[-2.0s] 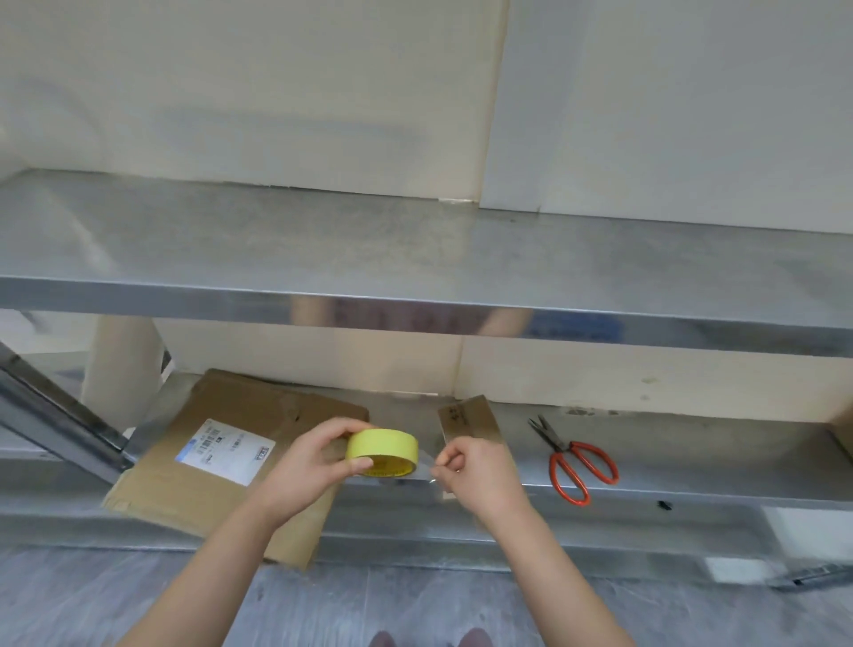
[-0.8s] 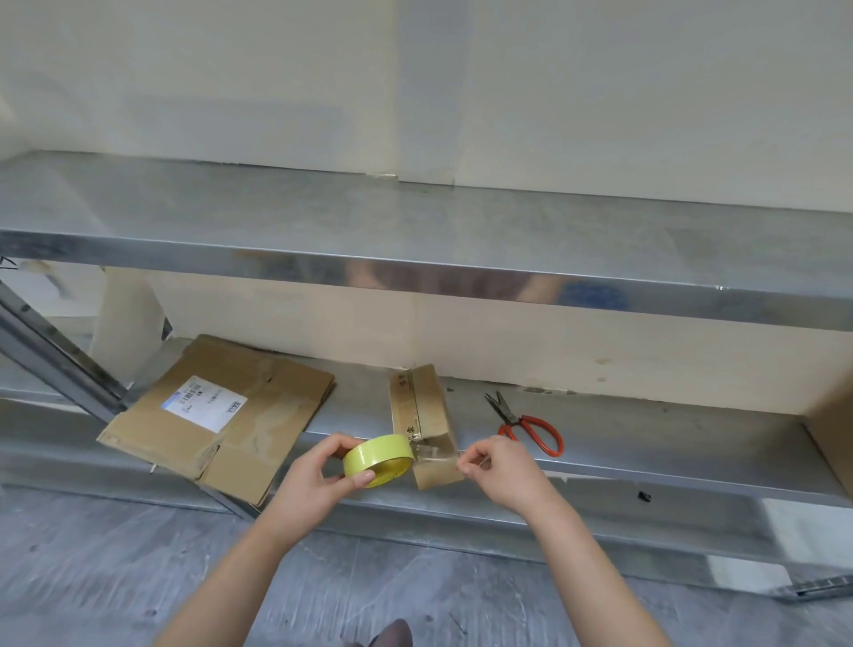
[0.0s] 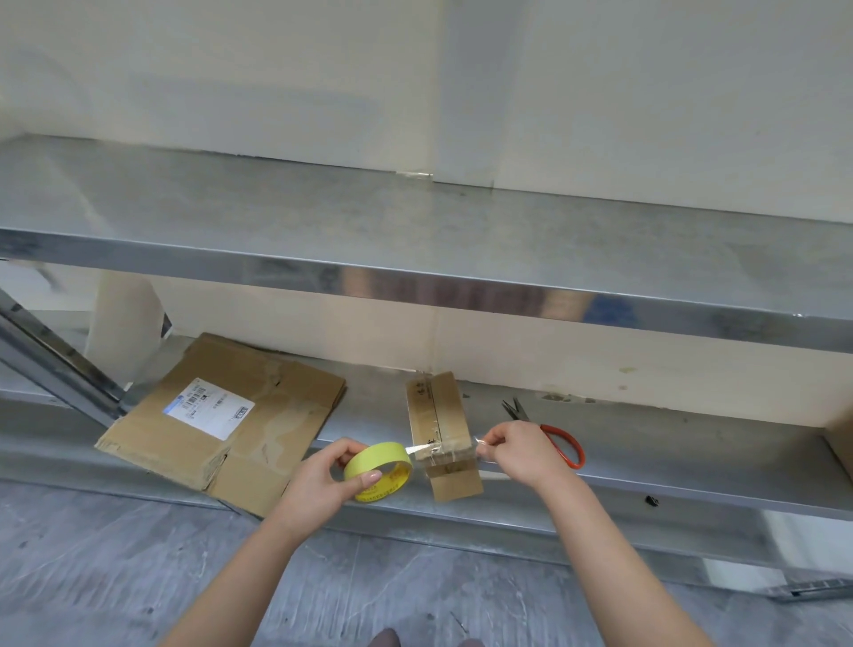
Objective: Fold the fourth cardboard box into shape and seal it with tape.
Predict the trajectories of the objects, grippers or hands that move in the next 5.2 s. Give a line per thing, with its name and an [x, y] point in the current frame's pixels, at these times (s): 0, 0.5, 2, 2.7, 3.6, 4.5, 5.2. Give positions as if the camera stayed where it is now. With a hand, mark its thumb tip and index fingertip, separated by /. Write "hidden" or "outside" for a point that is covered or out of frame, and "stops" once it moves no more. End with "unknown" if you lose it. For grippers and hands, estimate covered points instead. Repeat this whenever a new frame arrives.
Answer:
yellowish tape roll: [377, 472] [391, 459] [377, 424] [364, 411] [341, 418] [350, 414] [347, 413]
small narrow cardboard box: [441, 430] [441, 430] [435, 406] [433, 400] [430, 397] [421, 399] [421, 399]
red-handled scissors: [546, 435] [546, 435] [546, 435] [546, 435] [546, 435] [530, 441] [391, 493]
left hand: [380, 475]/[375, 456] [393, 458]/[388, 448] [377, 427]/[375, 410] [369, 420]/[367, 402] [354, 414]/[354, 397] [364, 411]/[362, 393] [353, 422]/[362, 400]
right hand: [479, 446]/[481, 456] [485, 437]/[478, 451] [438, 421]/[449, 399] [435, 418]/[446, 392] [435, 414]/[444, 385] [548, 454]/[555, 451] [377, 494]/[390, 510]

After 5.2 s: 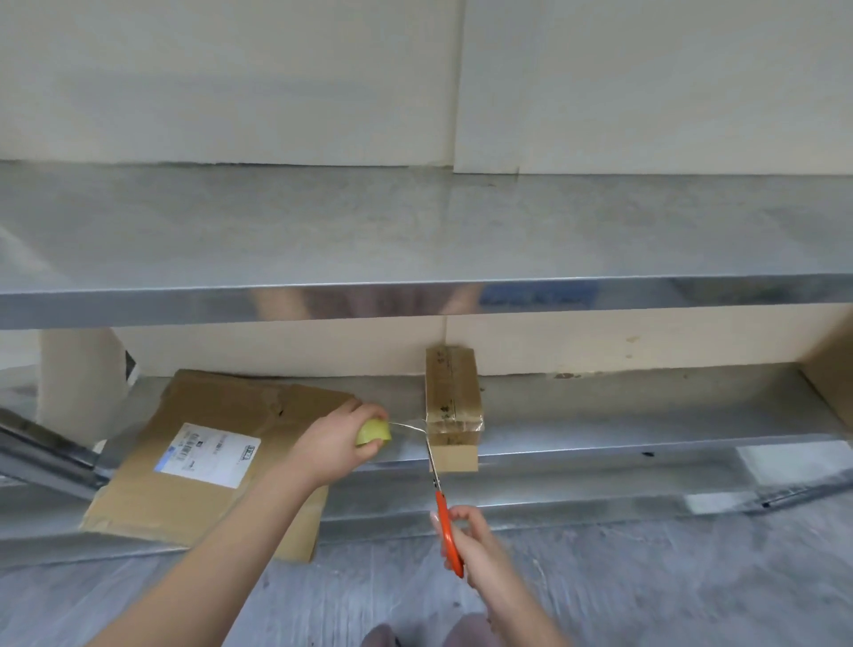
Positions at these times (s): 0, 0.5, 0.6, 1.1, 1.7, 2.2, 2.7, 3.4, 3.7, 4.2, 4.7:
yellowish tape roll: [372, 432] [371, 427] [372, 427] [379, 429] [377, 430] [386, 430] [393, 433] [376, 461] [366, 456] [367, 445] [367, 443]
small narrow cardboard box: [453, 402] [453, 402] [453, 402] [453, 402] [453, 402] [453, 402] [453, 402] [443, 410] [439, 411] stops
red-handled scissors: [443, 511] [425, 489] [426, 488] [430, 492] [451, 483] [520, 487] [541, 435] [541, 430] [541, 430] [537, 433] [529, 458]
left hand: [382, 441]/[385, 416] [381, 436]/[384, 413] [382, 436]/[384, 416] [387, 438]/[390, 420] [387, 439]/[388, 422] [398, 434]/[396, 419] [407, 436]/[402, 421] [390, 467]/[386, 452] [377, 464]/[378, 448] [378, 452]/[379, 434] [378, 451]/[380, 433]
right hand: [427, 514]/[441, 527] [423, 489]/[418, 503] [424, 497]/[421, 507] [410, 491]/[430, 492] [433, 488]/[448, 480] [511, 494]/[521, 467] [536, 441]/[547, 422] [447, 420]/[452, 391] [443, 422]/[448, 392] [552, 459]/[554, 427] [542, 483]/[548, 459]

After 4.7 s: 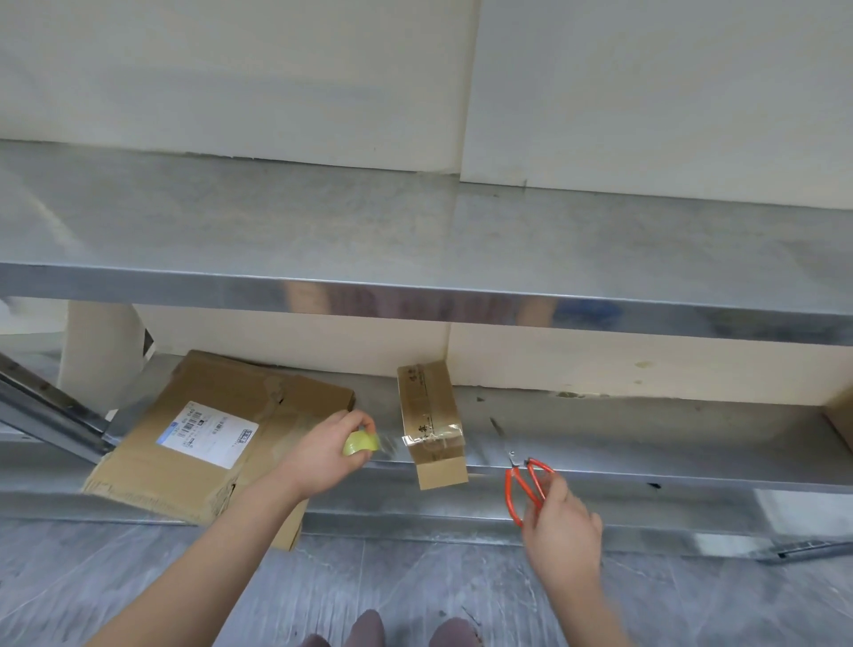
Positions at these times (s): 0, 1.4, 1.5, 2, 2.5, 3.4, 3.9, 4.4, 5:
yellowish tape roll: [360, 443] [365, 447] [366, 444] [357, 436] [386, 439] [392, 446] [396, 444] [361, 465] [366, 484]
red-handled scissors: [521, 476] [420, 502] [419, 500] [420, 497] [434, 497] [522, 444] [529, 438] stops
left hand: [370, 451]/[373, 434] [376, 455]/[377, 441] [377, 452]/[377, 439] [367, 442]/[369, 426] [388, 445]/[417, 407] [399, 446]/[422, 406] [403, 448]/[423, 405] [364, 479]/[369, 443] [371, 506]/[377, 474]
right hand: [533, 503]/[542, 480] [414, 500]/[410, 515] [414, 496]/[410, 511] [408, 492]/[419, 504] [422, 504]/[438, 482] [526, 450]/[546, 431] [460, 450]/[454, 411] [435, 458]/[434, 417] [384, 493]/[387, 506]

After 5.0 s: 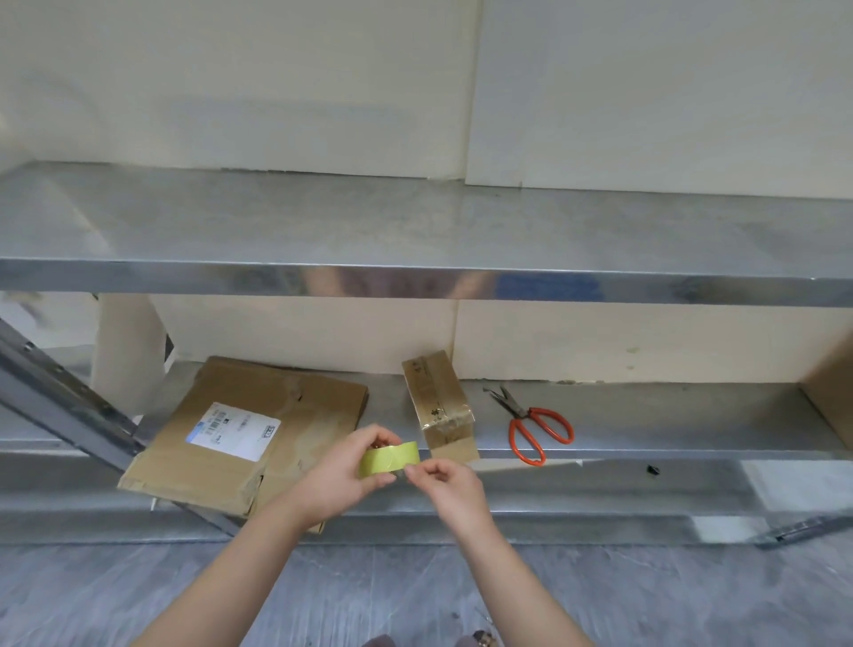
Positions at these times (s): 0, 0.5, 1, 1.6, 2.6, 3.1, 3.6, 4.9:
yellowish tape roll: [389, 459] [363, 457] [327, 414] [333, 432] [317, 434] stops
small narrow cardboard box: [440, 403] [440, 403] [440, 403] [440, 403] [440, 403] [456, 401] [453, 401] [449, 367]
left hand: [395, 477]/[399, 448] [370, 472]/[378, 441] [326, 447]/[345, 421] [340, 455]/[344, 423] [435, 435]/[418, 394] [452, 428]/[438, 394] [418, 427]/[442, 386] [439, 357]/[420, 335]
right hand: [406, 466]/[408, 478] [403, 450]/[409, 459] [379, 422]/[382, 434] [380, 428]/[388, 431] [462, 420]/[460, 394] [467, 437]/[474, 403] [488, 438]/[470, 398] [468, 368]/[478, 355]

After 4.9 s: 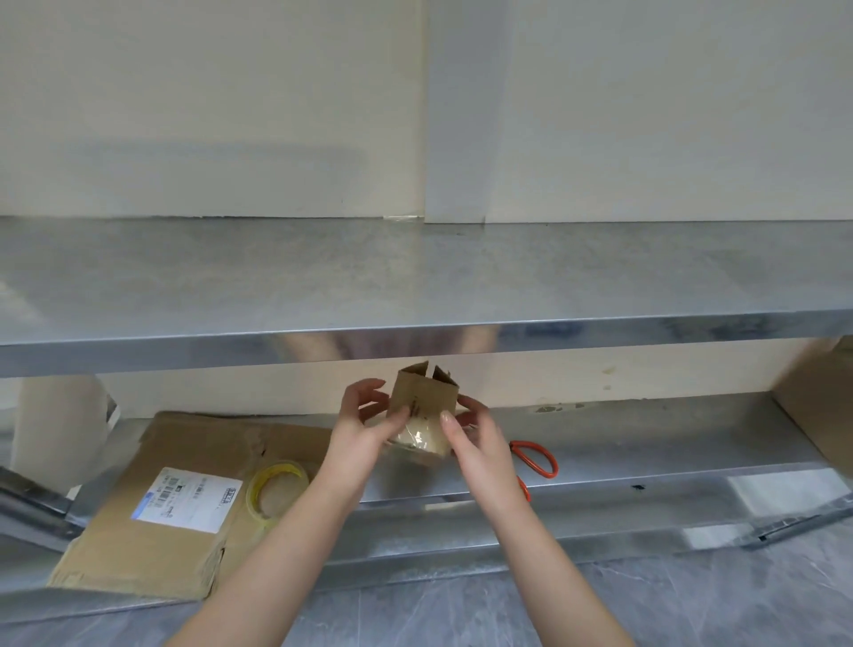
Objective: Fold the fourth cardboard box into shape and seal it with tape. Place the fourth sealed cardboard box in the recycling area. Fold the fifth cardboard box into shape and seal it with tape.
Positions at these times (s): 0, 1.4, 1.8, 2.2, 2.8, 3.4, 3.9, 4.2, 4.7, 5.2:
small narrow cardboard box: [421, 412] [769, 482] [829, 447] [787, 418] [808, 416] stops
larger cardboard box with white shipping label: [200, 504] [200, 504] [200, 504] [200, 504] [200, 504] [200, 504] [200, 504] [200, 504] [204, 502] [185, 522]
left hand: [409, 408]/[387, 383] [695, 519]/[692, 461] [847, 502]/[807, 443] [830, 456]/[787, 432] [811, 481]/[785, 432] [490, 592]/[461, 525] [169, 580]/[151, 527] [125, 558]/[103, 524] [99, 548]/[95, 507] [70, 580]/[68, 528]
right hand: [441, 416]/[451, 398] [804, 552]/[822, 491] outside [836, 463]/[843, 449] outside [536, 581]/[524, 510] [288, 547]/[295, 494] [272, 576]/[283, 536] [263, 572]/[282, 525] [258, 575]/[284, 522]

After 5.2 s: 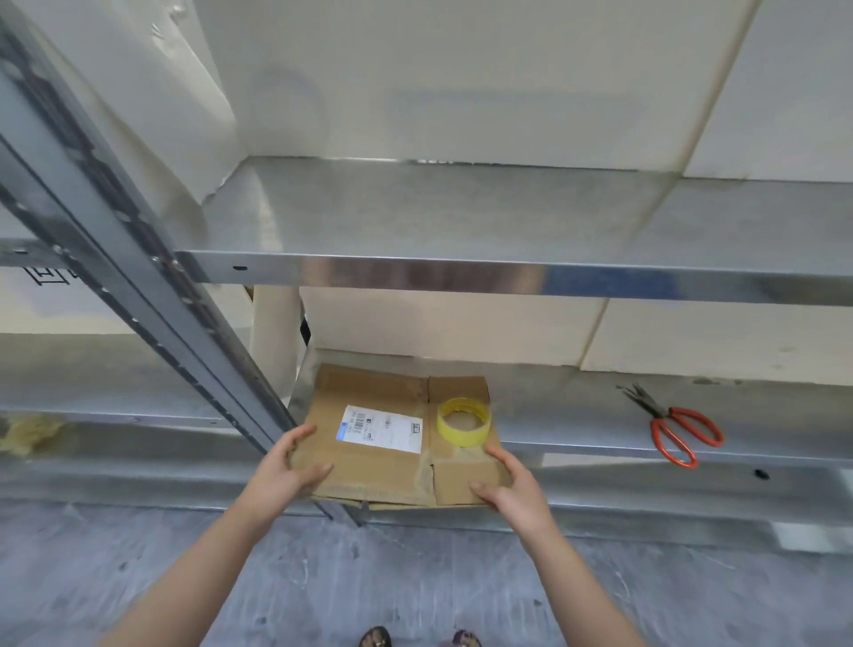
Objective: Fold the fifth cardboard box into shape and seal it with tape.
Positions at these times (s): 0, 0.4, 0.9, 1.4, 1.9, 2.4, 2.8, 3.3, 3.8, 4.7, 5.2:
yellowish tape roll: [464, 420] [464, 420] [468, 418] [519, 405] stops
larger cardboard box with white shipping label: [397, 436] [397, 434] [404, 441] [410, 441] [404, 439] [390, 470] [397, 440] [524, 440] [565, 407] [588, 418] [598, 416]
left hand: [334, 465]/[321, 426] [345, 473]/[338, 434] [353, 459]/[349, 436] [351, 455]/[352, 430] [352, 463]/[349, 432] [341, 522]/[324, 478] [342, 516]/[322, 466] [482, 498]/[470, 431] [575, 430]/[552, 400] [640, 443]/[588, 392] [651, 429]/[585, 382]
right hand: [469, 486]/[481, 447] [482, 466]/[487, 437] [478, 441]/[482, 421] [529, 423]/[535, 413] [491, 471]/[496, 434] [482, 502]/[496, 450] [495, 487]/[512, 430] [634, 518]/[672, 464] [711, 457]/[728, 419] [724, 467]/[713, 402] [742, 468]/[716, 419]

